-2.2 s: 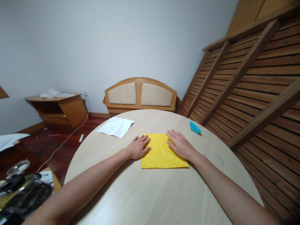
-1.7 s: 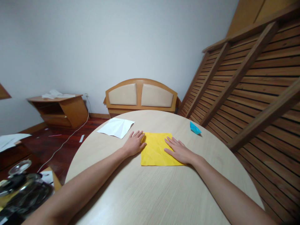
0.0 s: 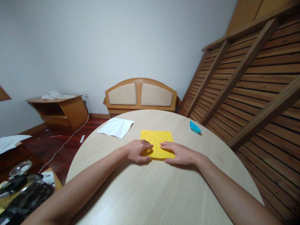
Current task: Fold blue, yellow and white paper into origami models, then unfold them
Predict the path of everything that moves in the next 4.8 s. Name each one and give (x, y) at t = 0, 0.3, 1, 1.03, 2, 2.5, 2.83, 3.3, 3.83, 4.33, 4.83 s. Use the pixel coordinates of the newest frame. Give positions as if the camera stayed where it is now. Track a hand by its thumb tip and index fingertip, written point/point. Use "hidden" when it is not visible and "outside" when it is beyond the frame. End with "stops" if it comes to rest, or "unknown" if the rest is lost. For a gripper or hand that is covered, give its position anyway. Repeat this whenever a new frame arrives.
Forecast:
yellow paper sheet: (157, 144) (157, 143) (158, 139) (158, 139) (157, 142) (157, 143) (161, 155) (164, 155) (157, 151) (154, 145) (154, 144)
right hand: (165, 162)/(159, 147) (171, 156)/(165, 149) (174, 141)/(177, 148) (174, 141)/(176, 148) (171, 142)/(169, 137) (159, 153)/(157, 143) (162, 147)/(161, 140) (168, 144)/(169, 136) (161, 154)/(157, 145) (162, 161)/(158, 146) (162, 153)/(158, 150)

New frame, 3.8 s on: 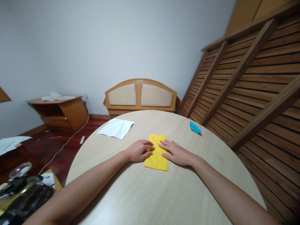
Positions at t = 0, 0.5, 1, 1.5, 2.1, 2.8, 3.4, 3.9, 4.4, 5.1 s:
yellow paper sheet: (157, 152) (155, 146) (154, 145) (153, 144) (153, 141) (161, 140) (160, 142) (160, 150) (159, 158) (160, 154)
left hand: (152, 153)/(156, 150) (151, 151)/(152, 147) (149, 154)/(151, 148) (150, 150)/(150, 148) (148, 149)/(149, 148) (153, 138)/(153, 140) (153, 139)/(150, 140) (149, 140)/(153, 141) (156, 145)/(155, 146) (155, 141)/(152, 144)
right hand: (161, 155)/(157, 145) (163, 162)/(159, 147) (162, 154)/(159, 151) (162, 158)/(159, 153) (164, 147)/(162, 148) (166, 137)/(164, 134) (165, 140)/(162, 136) (169, 141)/(162, 141) (159, 145)/(157, 144) (161, 140)/(161, 137)

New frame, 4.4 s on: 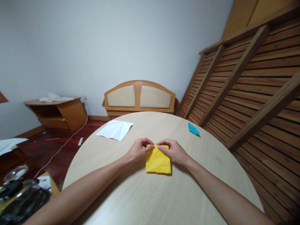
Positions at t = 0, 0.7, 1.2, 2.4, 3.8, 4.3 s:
yellow paper sheet: (158, 159) (158, 156) (158, 148) (158, 153) (154, 156) (154, 157)
right hand: (157, 147)/(156, 145) (160, 141)/(160, 139) (160, 138)/(160, 140) (162, 140)/(162, 143) (165, 152)/(158, 148) (166, 153)/(158, 148)

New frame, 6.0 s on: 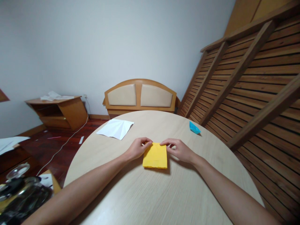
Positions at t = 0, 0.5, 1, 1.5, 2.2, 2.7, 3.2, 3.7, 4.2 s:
yellow paper sheet: (156, 156) (162, 153) (167, 158) (169, 157) (170, 163) (171, 164) (172, 170) (172, 161) (169, 167)
left hand: (152, 142)/(153, 144) (151, 142)/(152, 141) (152, 143)/(151, 143) (151, 144)/(153, 145) (154, 144)/(154, 141) (151, 140)/(149, 141) (156, 153)/(156, 155) (152, 151)/(150, 153) (156, 151)/(155, 150)
right hand: (166, 148)/(160, 146) (164, 142)/(163, 145) (165, 146)/(163, 145) (168, 146)/(164, 145) (164, 148)/(163, 147) (164, 148)/(165, 151) (160, 152)/(158, 154) (165, 148)/(164, 148) (161, 151)/(160, 149)

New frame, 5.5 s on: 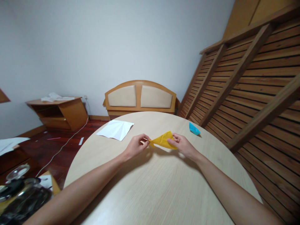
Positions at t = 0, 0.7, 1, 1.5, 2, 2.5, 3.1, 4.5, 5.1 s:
yellow paper sheet: (165, 141) (159, 141) (160, 142) (159, 148) (155, 143) (156, 143) (155, 143) (156, 156) (156, 156)
left hand: (149, 142)/(151, 142) (155, 152)/(155, 149) (152, 150)/(156, 148) (154, 157)/(158, 152) (151, 152)/(156, 149) (154, 159)/(158, 155) (154, 158)/(155, 157) (153, 166)/(158, 149) (150, 173)/(158, 149)
right hand: (166, 140)/(164, 138) (164, 147)/(163, 140) (164, 147)/(163, 136) (164, 146)/(161, 144) (154, 158)/(153, 147) (161, 152)/(160, 143) (160, 158)/(157, 148) (160, 163)/(155, 148) (160, 162)/(155, 149)

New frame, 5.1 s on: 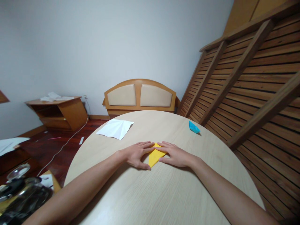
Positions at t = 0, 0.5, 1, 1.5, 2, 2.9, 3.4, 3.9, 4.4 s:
yellow paper sheet: (156, 154) (156, 150) (156, 148) (156, 148) (159, 149) (161, 152) (159, 155) (156, 153) (157, 153)
left hand: (150, 171)/(157, 148) (150, 162)/(154, 150) (150, 157)/(155, 149) (149, 147)/(154, 147) (152, 144)/(153, 135) (156, 158)/(161, 154) (154, 159)/(158, 152) (156, 164)/(156, 145) (157, 162)/(156, 144)
right hand: (159, 160)/(155, 147) (160, 157)/(156, 147) (161, 152)/(158, 152) (161, 150)/(156, 145) (165, 144)/(158, 140) (166, 142)/(160, 142) (161, 150)/(155, 147) (157, 156)/(157, 142) (157, 157)/(156, 143)

